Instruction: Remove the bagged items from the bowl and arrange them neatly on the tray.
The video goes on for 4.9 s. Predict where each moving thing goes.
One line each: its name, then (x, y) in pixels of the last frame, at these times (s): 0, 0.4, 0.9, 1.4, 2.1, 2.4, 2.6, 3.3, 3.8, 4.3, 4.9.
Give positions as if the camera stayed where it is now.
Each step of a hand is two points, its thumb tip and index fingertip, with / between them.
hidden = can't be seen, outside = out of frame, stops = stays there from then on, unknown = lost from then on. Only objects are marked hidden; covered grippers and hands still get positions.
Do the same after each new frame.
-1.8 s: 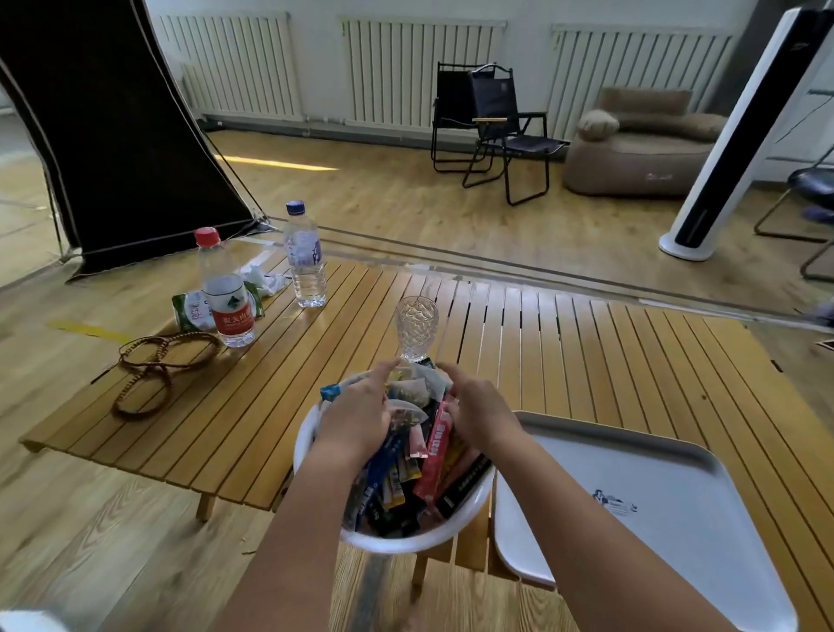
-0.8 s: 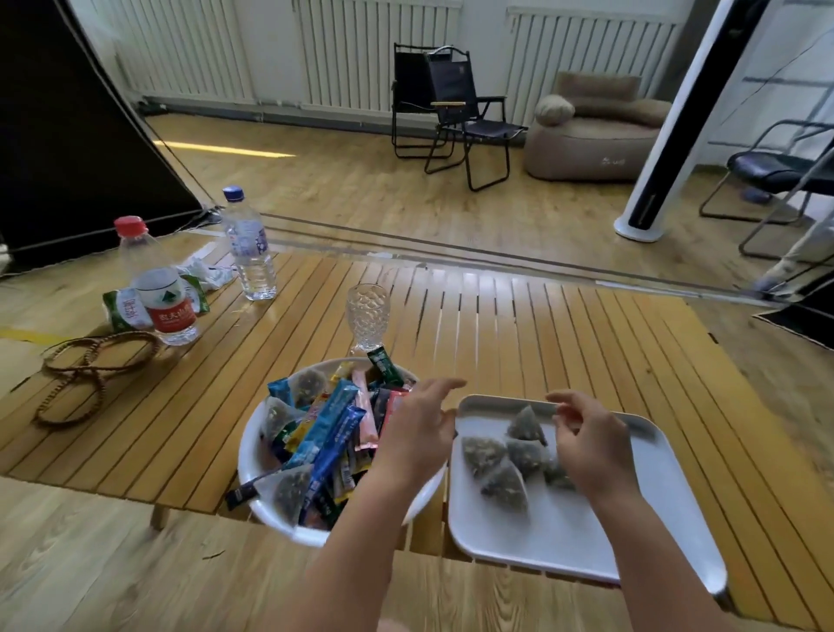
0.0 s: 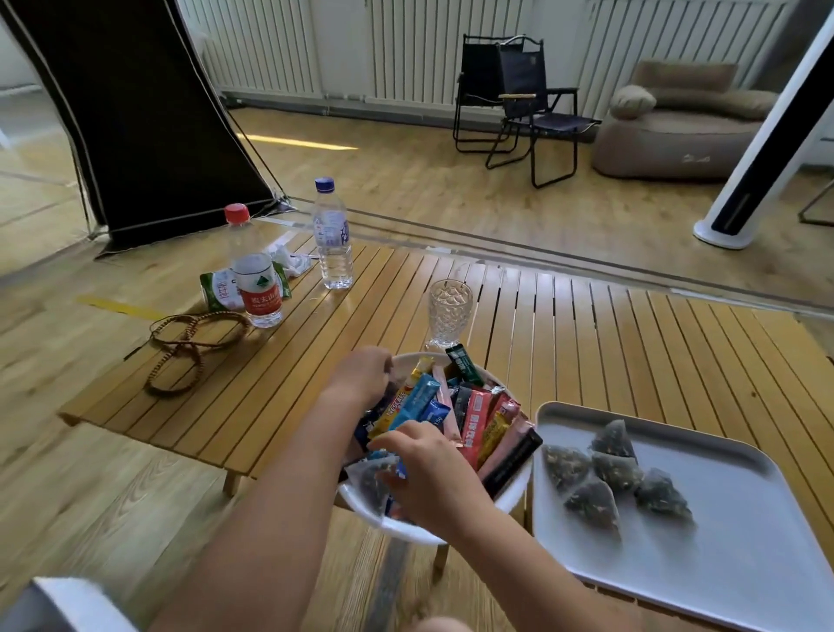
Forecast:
pyramid tea bag: (566, 465) (566, 465) (572, 466) (578, 467) (574, 431) (573, 417) (570, 417) (560, 417) stops
pyramid tea bag: (612, 439) (612, 439) (612, 439) (612, 439) (601, 423) stops
pyramid tea bag: hidden hidden hidden hidden (683, 451) (680, 452) (677, 453) (636, 437) (625, 427) stops
pyramid tea bag: hidden hidden (710, 444) (718, 457) (718, 457) (718, 457) hidden hidden hidden (657, 434) (648, 439)
left hand: (388, 372)/(391, 375) (424, 345)/(420, 340) (681, 457)/(687, 449) (566, 446)/(577, 447) (591, 421)/(596, 389) (579, 424)/(588, 387) (608, 432)/(616, 411) (611, 465)/(605, 458) (617, 464)/(610, 452) (620, 477)/(611, 471) (625, 462)/(622, 464)
right hand: (384, 467)/(372, 434) (430, 436)/(433, 433) (737, 438)/(738, 441) (637, 433)/(635, 409) (600, 434)/(602, 406) (632, 419)/(630, 393) (680, 425)/(690, 410) (643, 424)/(638, 424) (706, 413)/(704, 400) (653, 437)/(669, 426) (645, 437)/(664, 449)

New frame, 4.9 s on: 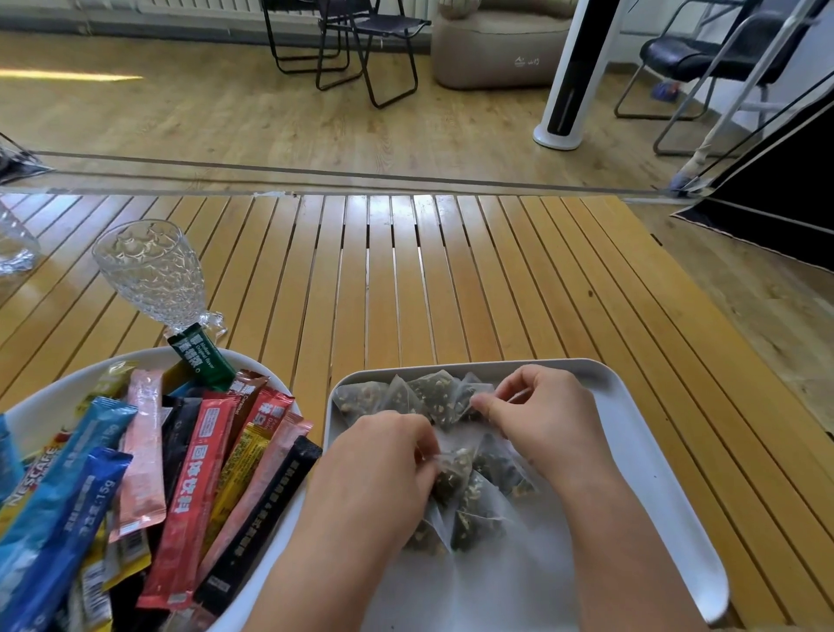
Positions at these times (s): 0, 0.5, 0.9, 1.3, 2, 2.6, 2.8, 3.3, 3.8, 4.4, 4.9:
pyramid tea bag: (451, 472) (449, 470) (453, 468) (453, 467) (475, 483) (467, 467) (461, 466) (465, 470) (464, 472) (448, 458) (438, 424)
pyramid tea bag: (503, 465) (500, 465) (554, 394) (504, 385) stops
pyramid tea bag: (425, 532) (425, 532) (425, 532) (425, 532) (425, 532) (425, 532) (425, 532) (425, 532) (425, 532) (425, 532) (461, 477)
pyramid tea bag: (477, 512) (477, 512) (477, 512) (477, 512) (477, 512) (500, 521) (542, 398) (560, 386) (545, 388) (539, 394) (539, 396)
left hand: (444, 443)/(443, 444) (443, 440)/(439, 439) (444, 441)/(441, 443) (444, 438)/(441, 442) (452, 446)/(470, 426) (445, 423)/(441, 434) (438, 428)/(440, 439) (438, 433)/(435, 450) (437, 431)/(434, 448) (428, 425)/(428, 440) (418, 407)/(420, 415)
right hand: (472, 392)/(494, 404) (484, 474)/(501, 457) (560, 383)/(566, 386) (507, 384)/(520, 347) (489, 536)/(486, 469) (501, 503)/(503, 501) (558, 392)/(569, 399) (603, 364)/(598, 364) (564, 387)/(561, 382) (546, 391)/(547, 365) (473, 462)/(476, 465)

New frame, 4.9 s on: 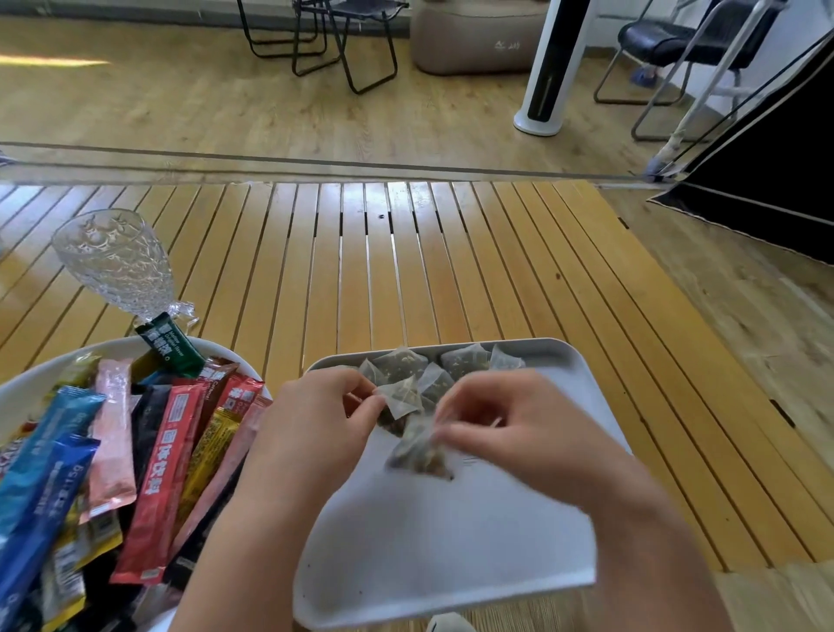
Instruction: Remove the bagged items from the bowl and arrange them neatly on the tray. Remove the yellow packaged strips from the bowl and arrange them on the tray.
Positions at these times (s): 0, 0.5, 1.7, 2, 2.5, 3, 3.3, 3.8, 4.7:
pyramid tea bag: (399, 401) (452, 429) (556, 343) (590, 358) (582, 372) (560, 369) (551, 379) (530, 403) hidden
pyramid tea bag: (421, 450) (560, 351) (528, 360) (528, 360) (528, 360) (528, 360) hidden hidden hidden
left hand: (383, 387)/(385, 395) (437, 411)/(430, 426) (445, 380)/(451, 386) (444, 384)/(448, 394) (442, 422)/(439, 409) (433, 418)/(455, 378) (352, 383)/(375, 371) outside outside
right hand: (432, 435)/(433, 437) (584, 332)/(583, 334) (564, 330)/(562, 329) (600, 351)/(597, 337) (579, 374)/(581, 343) (581, 363)/(574, 320) (476, 327)/(465, 301) (226, 438)/(195, 423) (169, 469)/(134, 452)

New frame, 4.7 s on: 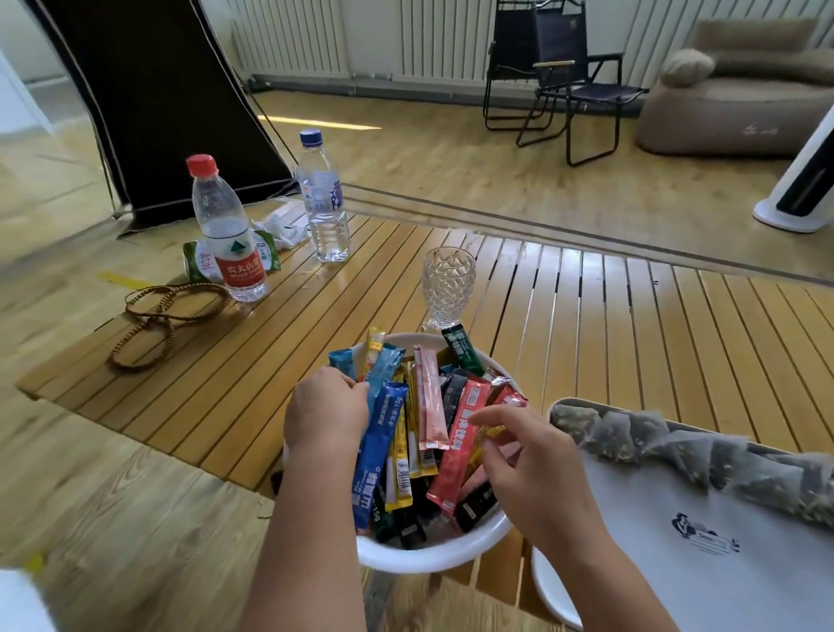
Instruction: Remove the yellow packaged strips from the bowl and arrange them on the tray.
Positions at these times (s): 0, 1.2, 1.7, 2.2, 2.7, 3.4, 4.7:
bunch of yellow Nescafe sticks: (490, 430) (512, 441) (502, 451) (503, 473) (499, 467) (529, 447) (576, 450)
yellow Nescafe stick: (399, 456) (416, 418) (408, 393) hidden hidden hidden hidden
left hand: (364, 378)/(353, 387) (420, 401)/(387, 406) (422, 368)/(425, 384) (400, 356)/(403, 344) (405, 349)/(406, 353) (428, 267)/(422, 262) (525, 328)/(514, 322)
right hand: (479, 437)/(465, 416) (486, 411)/(470, 397) (488, 414)/(469, 397) (486, 418)/(474, 421) (489, 411)/(467, 413) (529, 394)/(502, 383) (564, 399)/(544, 395)

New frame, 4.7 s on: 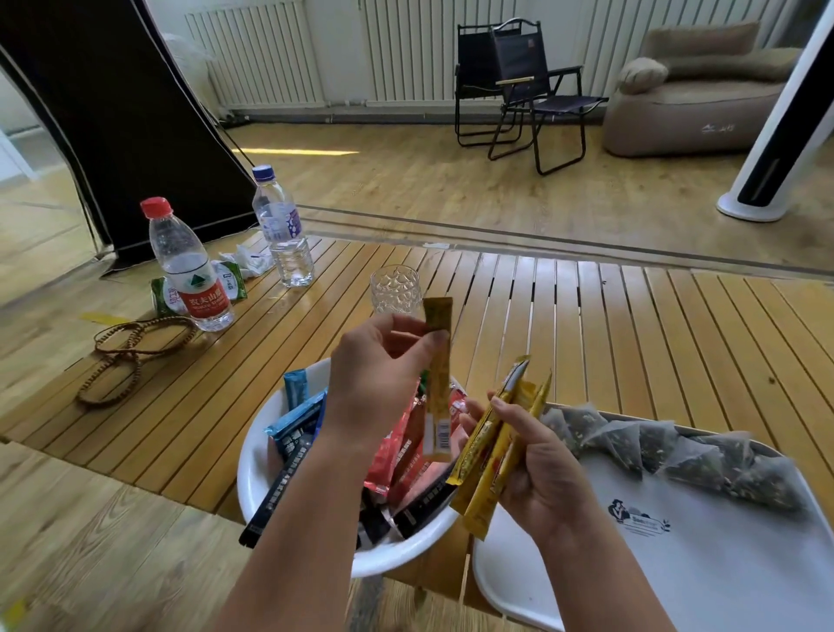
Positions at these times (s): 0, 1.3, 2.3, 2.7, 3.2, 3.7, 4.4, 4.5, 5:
bunch of yellow Nescafe sticks: (499, 446) (486, 453) (483, 454) (478, 454) (466, 445) (477, 454) (470, 459) stops
yellow Nescafe stick: hidden hidden hidden (295, 391) (465, 392) (482, 443) (474, 444) stops
left hand: (443, 337)/(432, 331) (398, 377)/(381, 355) (317, 429)/(319, 412) (256, 369)/(259, 368) (402, 386)/(404, 378) (344, 365)/(351, 393) (370, 380)/(355, 383) (368, 382)/(355, 382) (328, 332)/(326, 340)
right hand: (487, 399)/(469, 396) (445, 427)/(448, 415) (443, 429)/(448, 417) (441, 434)/(441, 419) (463, 393)/(439, 389) (451, 423)/(446, 422) (439, 424)/(435, 418) stops

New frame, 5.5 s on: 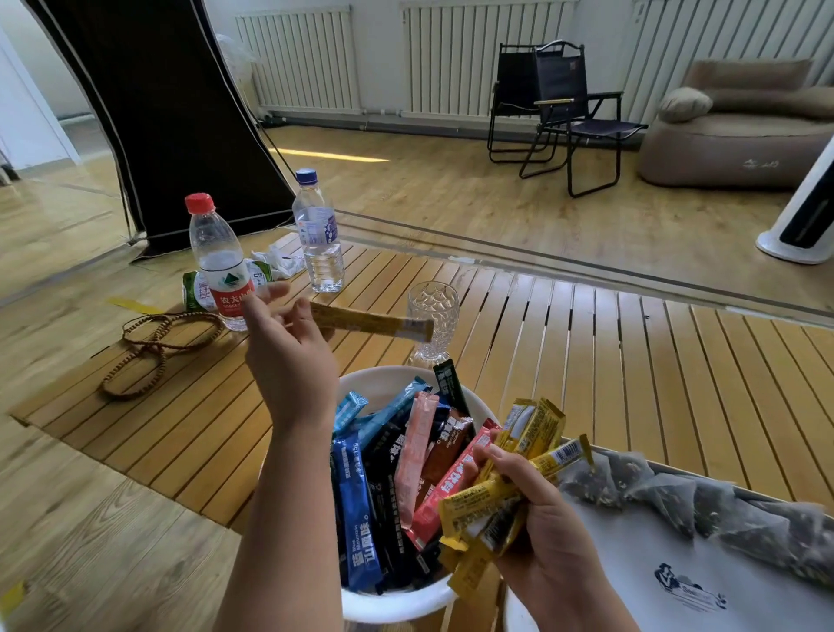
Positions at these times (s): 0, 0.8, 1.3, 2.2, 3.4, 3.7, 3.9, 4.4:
bunch of yellow Nescafe sticks: (503, 493) (707, 512) outside outside stops
yellow Nescafe stick: hidden hidden hidden (628, 546) (634, 517) (632, 526) (645, 531) (578, 486)
left hand: (298, 297)/(284, 286) (465, 501)/(484, 436) (596, 543)/(596, 504) (661, 579)/(623, 503) (586, 521)/(594, 506) (597, 527)/(601, 500) (630, 555)/(619, 518) (653, 502)/(638, 500)
right hand: (473, 455)/(460, 442) (729, 601)/(696, 530) outside/(681, 532) (700, 586)/(686, 561) (703, 542)/(684, 516) (700, 550)/(682, 522) (715, 540)/(697, 518) (633, 533)/(624, 525)

